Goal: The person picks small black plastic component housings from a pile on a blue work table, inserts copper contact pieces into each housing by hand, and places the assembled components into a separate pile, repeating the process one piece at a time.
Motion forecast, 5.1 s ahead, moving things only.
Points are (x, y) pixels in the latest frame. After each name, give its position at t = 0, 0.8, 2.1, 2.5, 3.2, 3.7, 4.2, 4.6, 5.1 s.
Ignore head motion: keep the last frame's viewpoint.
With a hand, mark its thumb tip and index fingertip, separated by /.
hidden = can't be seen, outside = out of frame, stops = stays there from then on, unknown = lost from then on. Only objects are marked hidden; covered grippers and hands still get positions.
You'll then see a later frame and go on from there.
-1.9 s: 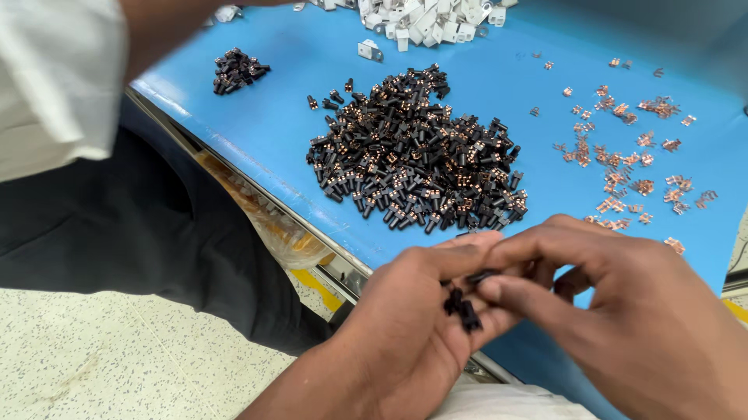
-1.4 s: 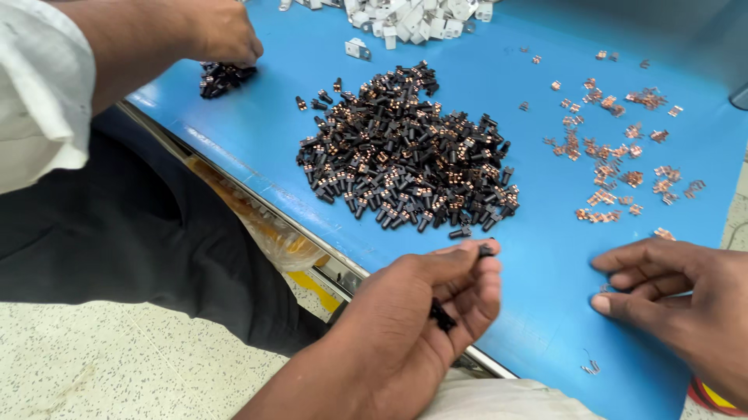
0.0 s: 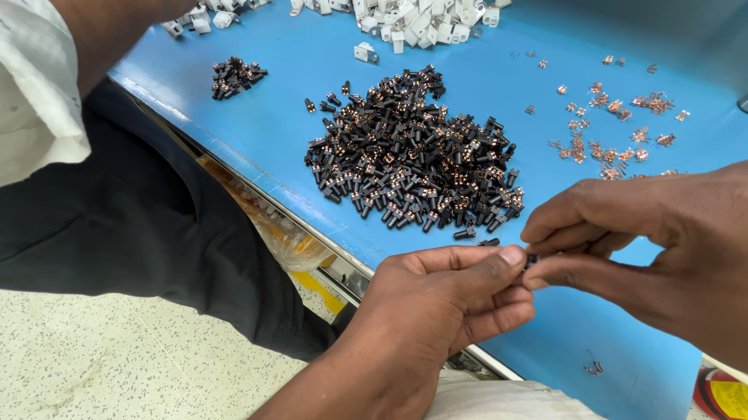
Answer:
black plastic housing: hidden (434, 243) (568, 249) (601, 229) (594, 218) (572, 235) (541, 257) hidden hidden
black plastic housing: hidden hidden hidden hidden hidden hidden hidden (454, 254) (550, 265)
left hand: (507, 253)/(521, 267) (440, 212)/(472, 211) (543, 237)/(556, 251) (573, 220)/(593, 239) (568, 222)/(583, 229) (548, 232)/(559, 239) (524, 241)/(536, 257) (455, 225)/(483, 237) (515, 262)/(536, 272)
right hand: (542, 261)/(531, 227) (490, 253)/(484, 227) (623, 301)/(619, 287) (647, 211)/(620, 208) (623, 244)/(619, 230) (593, 261)/(590, 230) (560, 266)/(555, 243) (528, 229)/(523, 208) (596, 267)/(595, 255)

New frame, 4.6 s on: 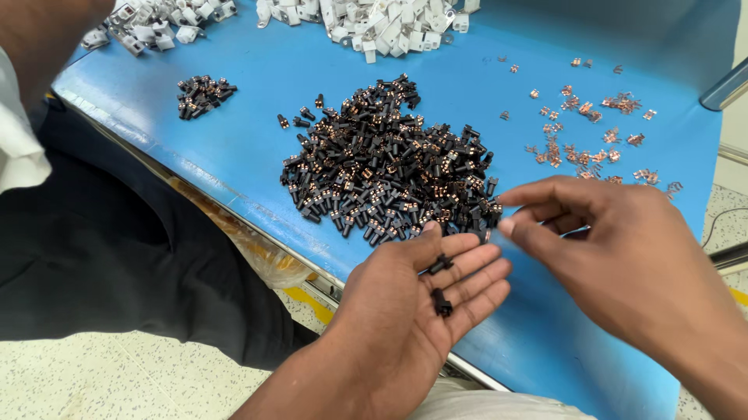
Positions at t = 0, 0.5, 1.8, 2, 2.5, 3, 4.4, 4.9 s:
black plastic housing: (438, 266) (533, 273) hidden hidden hidden hidden hidden (504, 286)
left hand: (437, 237)/(466, 248) (498, 272)/(519, 280) (523, 299)/(492, 304) (503, 284)/(477, 296) (491, 278)/(488, 294) (503, 276)/(492, 288) (497, 261)/(489, 286) (505, 265)/(491, 286)
right hand: (509, 236)/(503, 214) (577, 269)/(576, 257) (577, 279)/(555, 261) (596, 237)/(576, 215) (589, 295)/(571, 259) (588, 264)/(585, 239) (581, 257)/(568, 232) (549, 252)/(557, 230)

